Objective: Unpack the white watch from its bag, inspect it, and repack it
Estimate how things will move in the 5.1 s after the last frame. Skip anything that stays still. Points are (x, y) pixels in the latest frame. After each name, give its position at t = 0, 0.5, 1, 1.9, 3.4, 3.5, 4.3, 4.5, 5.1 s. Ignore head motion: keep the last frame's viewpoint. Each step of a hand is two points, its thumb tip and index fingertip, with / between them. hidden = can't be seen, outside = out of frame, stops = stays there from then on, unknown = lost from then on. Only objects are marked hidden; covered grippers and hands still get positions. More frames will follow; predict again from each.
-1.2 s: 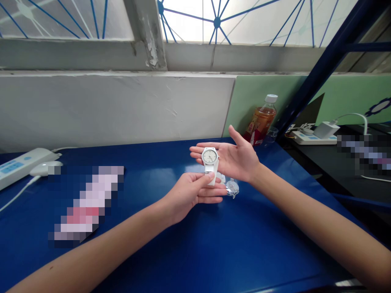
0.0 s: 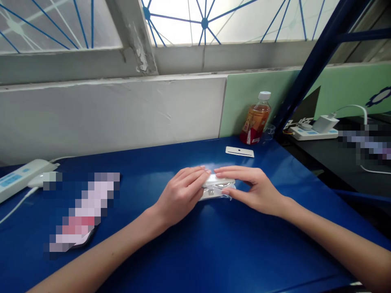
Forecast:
white wristwatch: (219, 179) (233, 177) (230, 179) (222, 181) hidden hidden hidden hidden hidden
left hand: (204, 186)/(215, 177) (205, 197)/(209, 175) (203, 193)/(207, 173) (205, 195)/(207, 176) (209, 199)/(210, 177) stops
right hand: (225, 192)/(215, 178) (239, 186)/(232, 178) (236, 187)/(227, 179) (231, 186)/(223, 181) (227, 194)/(219, 183) (230, 182)/(224, 175) (225, 195)/(214, 186) (224, 195)/(212, 186) (227, 183)/(217, 177)

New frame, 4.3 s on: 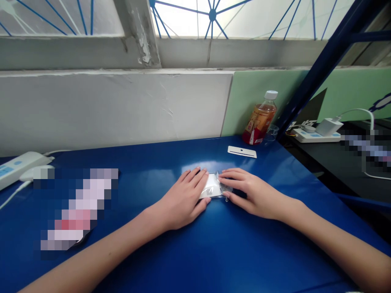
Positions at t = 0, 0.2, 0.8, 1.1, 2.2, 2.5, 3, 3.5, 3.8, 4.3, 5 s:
white wristwatch: hidden hidden hidden hidden (220, 187) (216, 188) (214, 182) (214, 182) (215, 181) (214, 182) (217, 179)
clear plastic watch bag: (211, 186) (211, 186) (212, 186) (215, 188) (222, 198) (221, 198) (216, 191) (216, 191) (216, 190) (217, 190) (216, 187)
left hand: (209, 200)/(212, 177) (211, 199)/(212, 177) (210, 198)/(211, 176) (211, 200)/(217, 178) (214, 221)/(216, 170) (214, 219)/(215, 176) (214, 209)/(208, 171) (213, 208)/(209, 171) (213, 209)/(207, 170) (213, 208)/(207, 171) (207, 197)/(207, 170)
right hand: (227, 195)/(216, 185) (226, 195)/(214, 185) (230, 183)/(219, 176) (234, 177)/(220, 172) (227, 174)/(222, 178) (228, 189)/(220, 171) (231, 210)/(218, 168) (231, 209)/(219, 167) (231, 209)/(219, 167) (232, 207)/(220, 165) (230, 187)/(222, 168)

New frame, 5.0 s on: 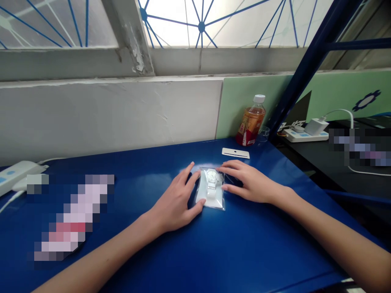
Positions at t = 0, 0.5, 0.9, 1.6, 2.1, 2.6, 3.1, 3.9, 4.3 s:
right hand: (223, 188)/(216, 170) (224, 188)/(216, 171) (225, 192)/(216, 173) (226, 197)/(216, 170) stops

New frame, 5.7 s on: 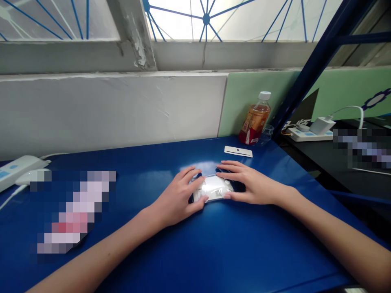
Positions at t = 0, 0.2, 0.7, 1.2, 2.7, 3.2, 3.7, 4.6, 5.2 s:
white wristwatch: (214, 186) (214, 187) hidden hidden hidden hidden (221, 181) (229, 180) (229, 169)
left hand: (205, 197)/(208, 181) (206, 198)/(206, 180) (207, 201)/(207, 175) (207, 203)/(205, 180) (203, 200)/(204, 172) (205, 198)/(204, 178) (204, 197)/(204, 177) (204, 196)/(205, 175) (204, 194)/(204, 173)
right hand: (226, 198)/(215, 176) (225, 199)/(214, 176) (222, 191)/(216, 177) (226, 184)/(214, 177) (230, 181)/(224, 183) (224, 193)/(218, 185) (231, 190)/(223, 177) (229, 192)/(223, 178) (236, 166)/(234, 165)

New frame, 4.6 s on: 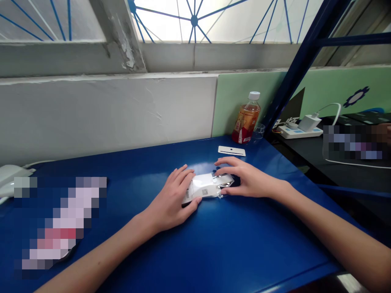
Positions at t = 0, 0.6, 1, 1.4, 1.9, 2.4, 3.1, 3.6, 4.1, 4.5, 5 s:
white wristwatch: (222, 180) (222, 169) (248, 154) (242, 157) (210, 147) (190, 155) (195, 155) (194, 154) (195, 153) (199, 148) (192, 151)
clear plastic watch bag: (203, 186) (205, 184) (206, 186) (206, 191) stops
left hand: (199, 197)/(199, 176) (198, 195)/(198, 174) (198, 196)/(199, 175) (201, 205)/(199, 177) (212, 190)/(219, 186) (202, 173)/(224, 184) (201, 174)/(216, 184) (201, 172)/(215, 181) (202, 172)/(212, 183) (207, 175)/(210, 175) (203, 171)/(214, 183)
right hand: (223, 192)/(217, 178) (229, 166)/(227, 165) (244, 144)/(248, 151) (244, 143)/(235, 153) (204, 133)/(194, 148) (194, 141)/(172, 148) (194, 138)/(172, 150) (192, 139)/(170, 152) (197, 138)/(171, 149) (196, 130)/(188, 141) (186, 149)/(171, 147)

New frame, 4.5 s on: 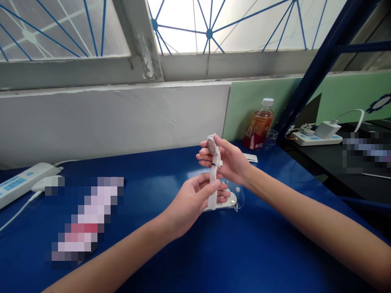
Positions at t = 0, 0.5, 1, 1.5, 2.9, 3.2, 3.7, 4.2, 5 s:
white wristwatch: (214, 153) (208, 156) (210, 156) (211, 154) (211, 165) (211, 169) (211, 171) (210, 172) (242, 176)
left hand: (223, 180)/(224, 180) (218, 176)/(228, 188) (227, 188)/(231, 189) (221, 185)/(230, 185) (223, 181)/(222, 185) (219, 179)/(226, 187) (222, 180)/(226, 189) (220, 180)/(225, 192) (217, 190)/(214, 177)
right hand: (212, 135)/(203, 146) (202, 154)/(188, 151) (205, 151)/(189, 150) (206, 152)/(189, 147) (213, 144)/(191, 153) (222, 128)/(191, 154) (220, 127)/(191, 156) (214, 131)/(188, 156) (248, 169)/(243, 164)

